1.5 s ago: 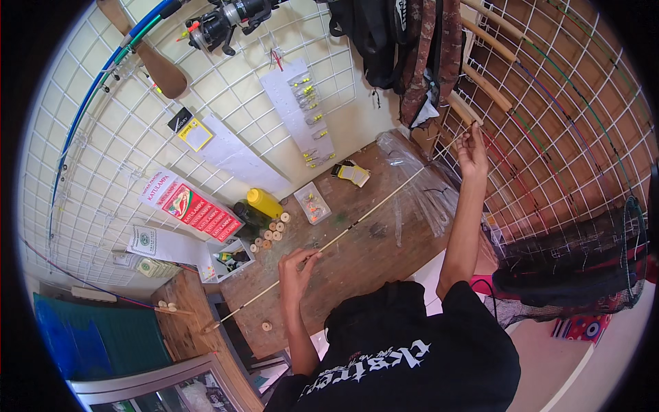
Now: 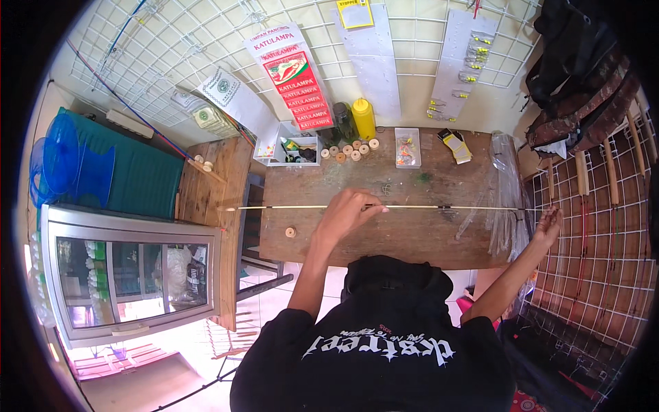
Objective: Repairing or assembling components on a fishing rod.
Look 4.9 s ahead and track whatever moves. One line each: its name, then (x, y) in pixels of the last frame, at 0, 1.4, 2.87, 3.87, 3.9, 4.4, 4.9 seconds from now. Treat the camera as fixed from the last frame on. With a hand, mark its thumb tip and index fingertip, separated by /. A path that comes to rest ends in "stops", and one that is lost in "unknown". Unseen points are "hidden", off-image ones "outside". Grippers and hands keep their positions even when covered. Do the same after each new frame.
thin cream fishing rod: (389, 207) (342, 225) (336, 226) (336, 220) stops
clear fishing line: hidden hidden hidden (491, 240) (491, 240) (462, 222) (430, 225)
left hand: (382, 211)/(378, 207) (443, 226)/(443, 219) (434, 231)/(432, 223) (430, 224)/(427, 219) (430, 223)/(427, 218) (429, 221)/(430, 211) (422, 220)/(427, 210)
right hand: (558, 211)/(556, 208) (488, 220)/(491, 216) (477, 226)/(475, 224) (532, 259)/(531, 256) (532, 259)/(532, 257) (467, 230)/(468, 224) (431, 229)/(430, 225)

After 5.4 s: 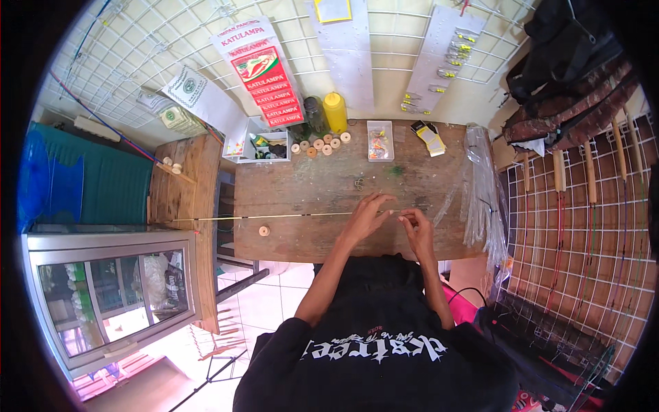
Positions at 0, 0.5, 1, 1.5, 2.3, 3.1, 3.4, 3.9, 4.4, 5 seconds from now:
small orange fishing float: hidden hidden hidden hidden hidden hidden (248, 153) (334, 195) (389, 215) (404, 211)
clear fishing line: (398, 215) (394, 217) (392, 222) hidden hidden hidden hidden hidden (404, 221) (413, 214)
left hand: (391, 214)/(392, 199) (392, 224)/(392, 216) (388, 223)/(386, 218) (316, 167)/(316, 165) (247, 151)/(245, 151) (245, 149)/(243, 149) (246, 155)/(249, 154) (325, 194)/(328, 191) (385, 216)/(387, 214) (395, 209)/(399, 208)
right hand: (402, 218)/(404, 215) (395, 219)/(404, 212) (395, 224)/(398, 217) (400, 215)/(402, 213) (393, 207)/(395, 206) (395, 208)/(397, 205) (397, 208)/(399, 206) (402, 220)/(404, 219) (411, 221)/(413, 219) (417, 215)/(419, 212)

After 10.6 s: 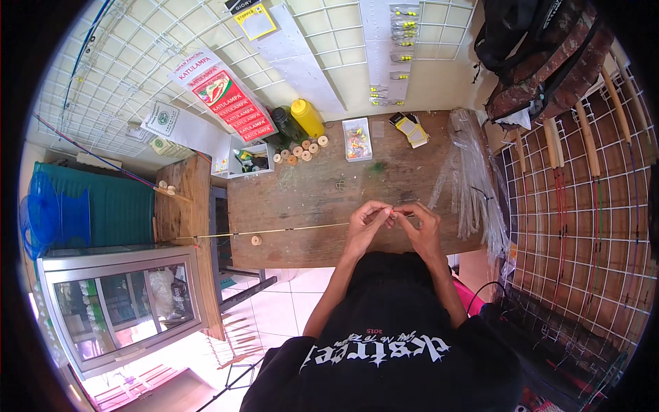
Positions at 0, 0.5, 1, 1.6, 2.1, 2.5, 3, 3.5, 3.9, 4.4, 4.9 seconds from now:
small orange fishing float: (392, 210) (398, 211) (411, 211) stops
clear fishing line: (392, 209) (394, 206) (398, 202) (399, 203) (394, 203) (398, 203) (399, 205) (391, 201) (405, 205) stops
left hand: (388, 210)/(391, 208) (391, 206)/(391, 205) (386, 195)/(385, 195) (383, 192)/(386, 193) (367, 187)/(371, 187) (376, 191)/(380, 191) (386, 197)/(388, 196) (366, 190)/(369, 189) (398, 199)/(399, 200) (408, 207)/(406, 207) (407, 205)/(406, 209)
right hand: (398, 215)/(399, 209) (401, 215)/(402, 208) (413, 215)/(414, 206) (415, 215)/(418, 210) (414, 217)/(417, 212) (414, 216)/(416, 211) (413, 214)/(412, 209) (412, 214)/(411, 208) (410, 214)/(412, 206) (411, 214)/(413, 209) (409, 216)/(409, 212)

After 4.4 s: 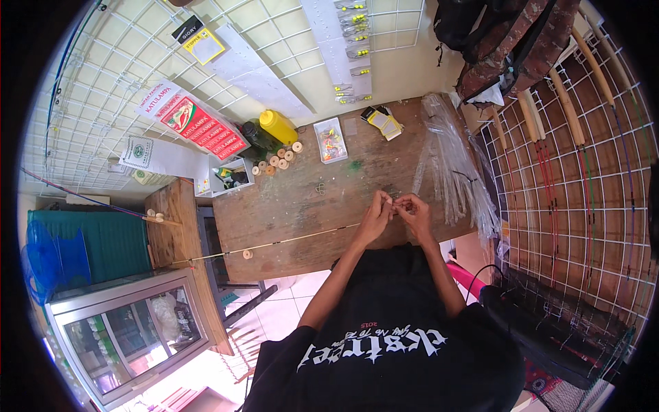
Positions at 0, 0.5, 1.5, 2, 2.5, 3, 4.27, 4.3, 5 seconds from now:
left hand: (389, 201)/(388, 201) (387, 199)/(387, 203) (389, 204)/(389, 205) (387, 198)/(385, 193) (382, 191)/(382, 186) (388, 198)/(386, 202) stops

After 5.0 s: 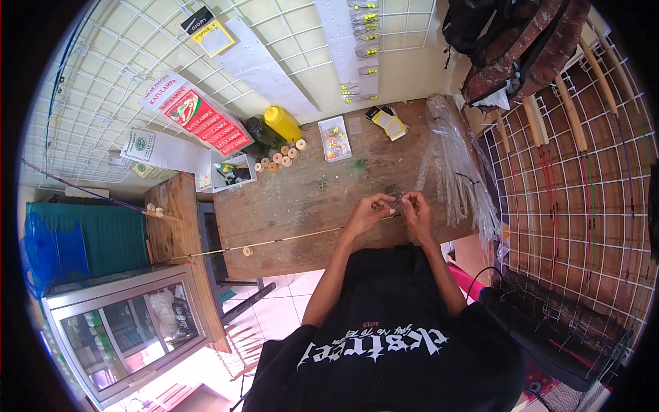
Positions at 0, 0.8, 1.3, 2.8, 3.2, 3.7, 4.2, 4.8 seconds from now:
clear fishing line: (398, 200) (398, 196) (398, 198) (388, 190) (384, 187) (377, 187) (375, 184) (372, 183)
left hand: (394, 211)/(393, 200) (396, 201)/(398, 196) (395, 199)/(399, 203) (375, 181)/(369, 173) (364, 175)/(357, 166) (351, 171)/(343, 164) (347, 171)/(338, 164) (342, 170)/(334, 163)

